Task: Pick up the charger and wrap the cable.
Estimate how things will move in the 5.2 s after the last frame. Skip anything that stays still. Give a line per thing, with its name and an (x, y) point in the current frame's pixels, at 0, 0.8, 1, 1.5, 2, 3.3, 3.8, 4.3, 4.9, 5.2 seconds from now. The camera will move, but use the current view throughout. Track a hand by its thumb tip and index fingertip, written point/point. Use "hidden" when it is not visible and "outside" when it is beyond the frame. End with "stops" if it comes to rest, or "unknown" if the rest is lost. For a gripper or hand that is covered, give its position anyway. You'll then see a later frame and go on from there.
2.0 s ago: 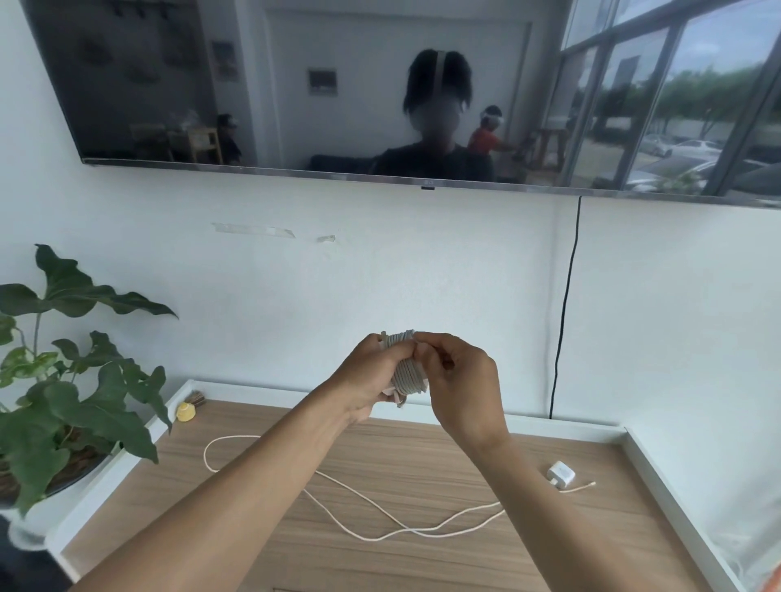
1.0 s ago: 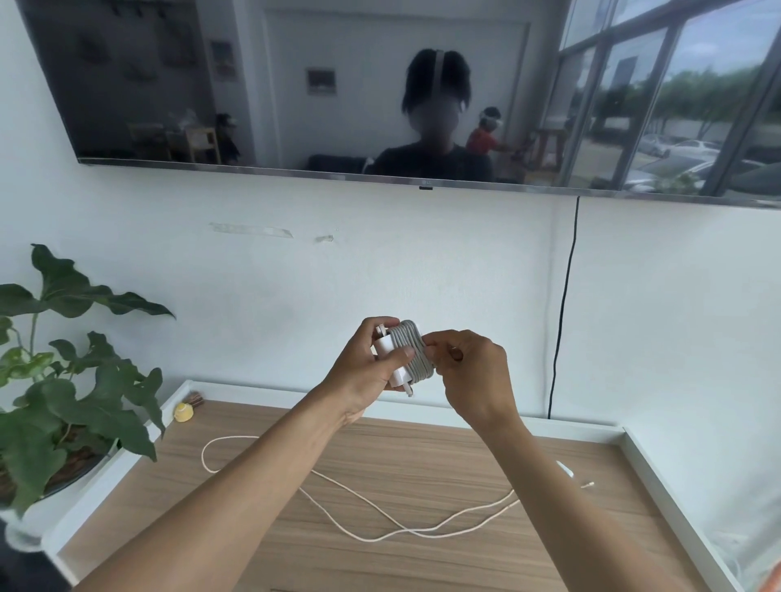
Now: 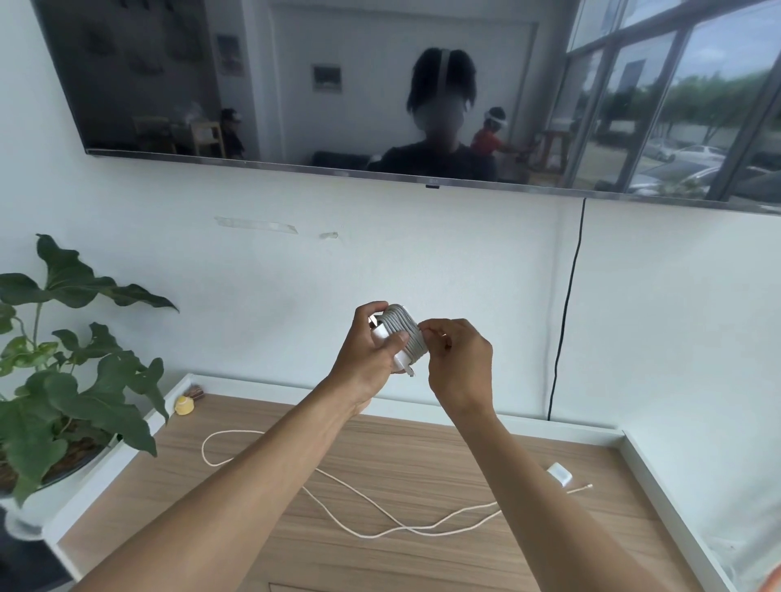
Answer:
white charger with wrapped grey cable: (399, 337) (386, 339) (386, 338) (386, 343) (384, 361) (392, 360) (375, 395) (263, 446) (220, 469) (218, 456)
left hand: (403, 333)/(390, 303) (395, 338)/(381, 308) (393, 337)/(380, 307) (390, 344)/(379, 318) (393, 357)/(376, 339) (386, 383)/(377, 341) (362, 430)/(354, 381) (269, 485)/(268, 447) (228, 509)/(229, 475) (238, 470)/(232, 450)
right hand: (436, 333)/(419, 329) (415, 343)/(407, 332) (415, 339)/(405, 330) (404, 344)/(401, 342) (382, 387)/(400, 352) (381, 394)/(388, 360) (368, 432)/(368, 399) (283, 483)/(274, 445) (237, 510)/(238, 473) (242, 504)/(258, 459)

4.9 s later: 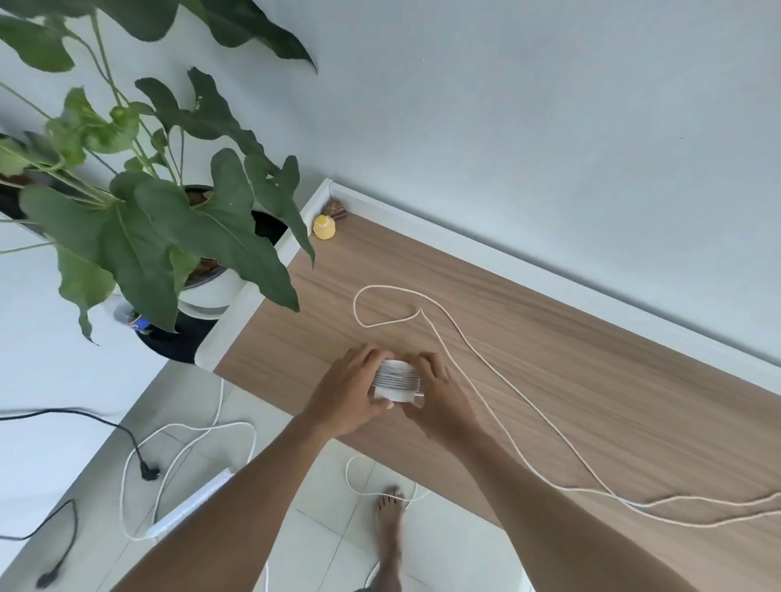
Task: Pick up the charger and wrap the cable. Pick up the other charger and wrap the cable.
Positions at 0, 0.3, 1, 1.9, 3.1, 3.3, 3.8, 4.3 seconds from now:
white charger with wrapped grey cable: (397, 381) (401, 383) (470, 429) stops
left hand: (394, 406)/(394, 360) (413, 375)/(400, 332) (777, 462)/(773, 464) outside unknown
right hand: (402, 405)/(402, 358) (415, 414)/(431, 349) outside outside outside outside outside outside

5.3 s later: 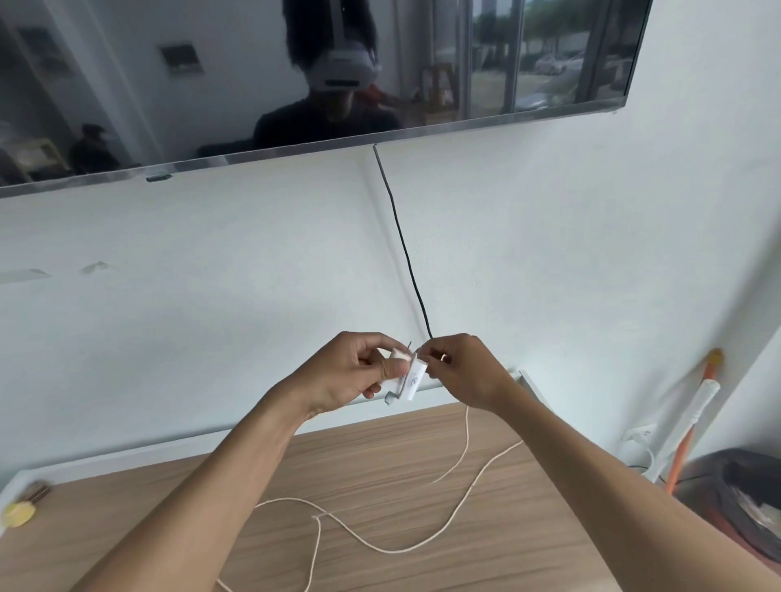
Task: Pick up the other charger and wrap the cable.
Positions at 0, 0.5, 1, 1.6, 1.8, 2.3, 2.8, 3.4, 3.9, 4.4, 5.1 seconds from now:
small white charger with long white cable: (406, 376) (385, 371) (387, 348) (411, 338) (419, 349) (408, 387) (381, 368) (381, 338) (396, 354) (404, 346) (395, 342)
left hand: (408, 363)/(414, 358) (400, 359)/(383, 359) (390, 331)/(386, 345) (406, 327)/(408, 335) (411, 338)/(415, 348) (408, 373)/(411, 369) (391, 355)/(376, 359) (379, 324)/(373, 343) (392, 343)/(401, 347) (394, 348)/(404, 334) (380, 338)/(394, 329)
right hand: (422, 357)/(414, 369) (405, 337)/(401, 356) (405, 353)/(389, 350) (416, 376)/(413, 385) (428, 370)/(422, 382) (422, 360)/(420, 374) (407, 335)/(404, 347) (406, 342)/(392, 328) (419, 342)/(404, 339) (417, 321)/(403, 327) (406, 322)/(393, 325)

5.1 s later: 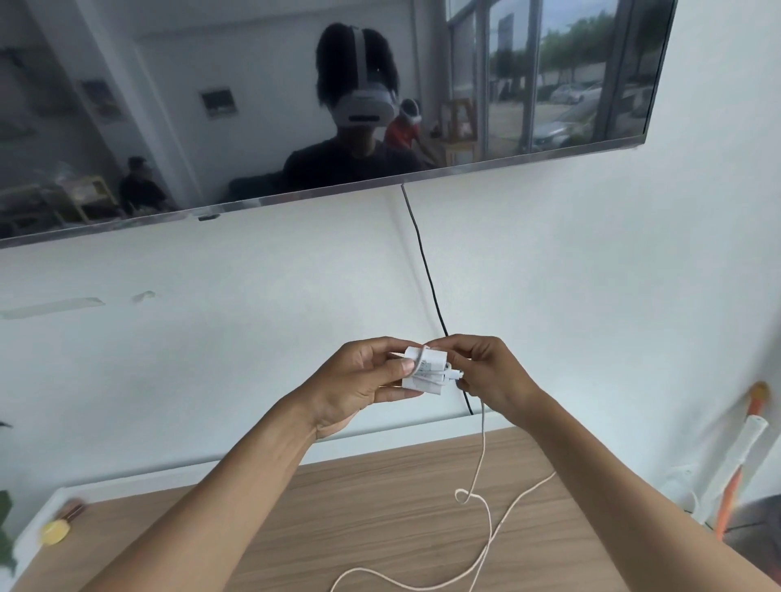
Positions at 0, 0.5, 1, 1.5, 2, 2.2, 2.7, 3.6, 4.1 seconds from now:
small white charger with long white cable: (425, 370) (420, 365) (424, 380) (438, 380) (415, 345) (414, 316) (385, 240) (429, 255) (419, 312)
left hand: (410, 366)/(424, 357) (410, 361)/(411, 355) (422, 388)/(432, 369) (423, 379)/(430, 364) (401, 343)/(405, 341) (397, 316)/(401, 309) (370, 241)/(372, 238) (413, 252)/(416, 244) (411, 314)/(411, 297)
right hand: (434, 351)/(422, 354) (422, 392)/(423, 415) (436, 376)/(436, 384) (442, 355)/(439, 369) (419, 399)/(410, 408) (433, 382)/(422, 392) (450, 357)/(437, 385) (443, 314)/(437, 294) (435, 327)/(428, 338)

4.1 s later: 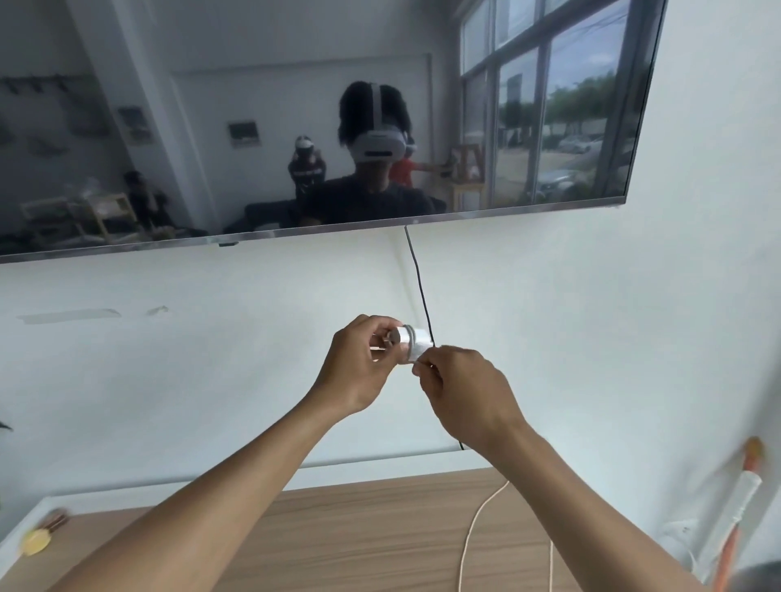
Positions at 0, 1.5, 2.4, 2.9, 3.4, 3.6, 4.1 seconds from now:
small white charger with long white cable: (411, 344) (420, 369) (423, 371) (413, 371) (425, 397) (431, 404) (424, 371)
left hand: (404, 346)/(405, 330) (405, 364)/(407, 364) (404, 364)/(423, 374) (398, 363)/(399, 363) (417, 385)/(418, 383) (419, 392)/(422, 392) (406, 362)/(422, 373)
right hand: (424, 358)/(418, 369) (433, 400)/(422, 410) (437, 371)/(435, 388) (421, 398)/(421, 413) (448, 373)/(430, 380) (451, 368)/(437, 380) (447, 369)/(442, 394)

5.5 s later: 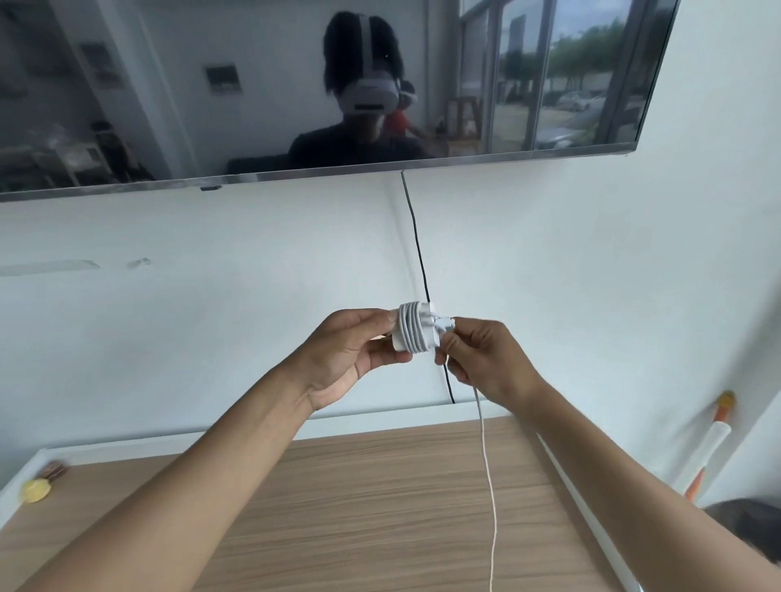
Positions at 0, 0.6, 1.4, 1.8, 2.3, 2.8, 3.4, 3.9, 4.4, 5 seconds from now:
small white charger with long white cable: (416, 327) (409, 351) (429, 341) (409, 348) (416, 362) (425, 374) (417, 338) (408, 349) (419, 381) (422, 365)
left hand: (397, 317)/(415, 329) (397, 340)/(400, 348) (413, 333)/(429, 344) (397, 343)/(397, 344) (405, 360)/(410, 346) (408, 366)/(418, 357) (404, 335)/(407, 339) (404, 350)/(395, 340) (405, 383)/(414, 366) (405, 355)/(417, 353)
right hand: (435, 332)/(438, 358) (423, 363)/(434, 382) (434, 356)/(436, 382) (408, 374)/(404, 384) (423, 330)/(418, 338) (426, 341)/(423, 350) (407, 386)/(397, 401) (412, 377)/(414, 389) (424, 347)/(423, 353) (442, 378)/(444, 399)

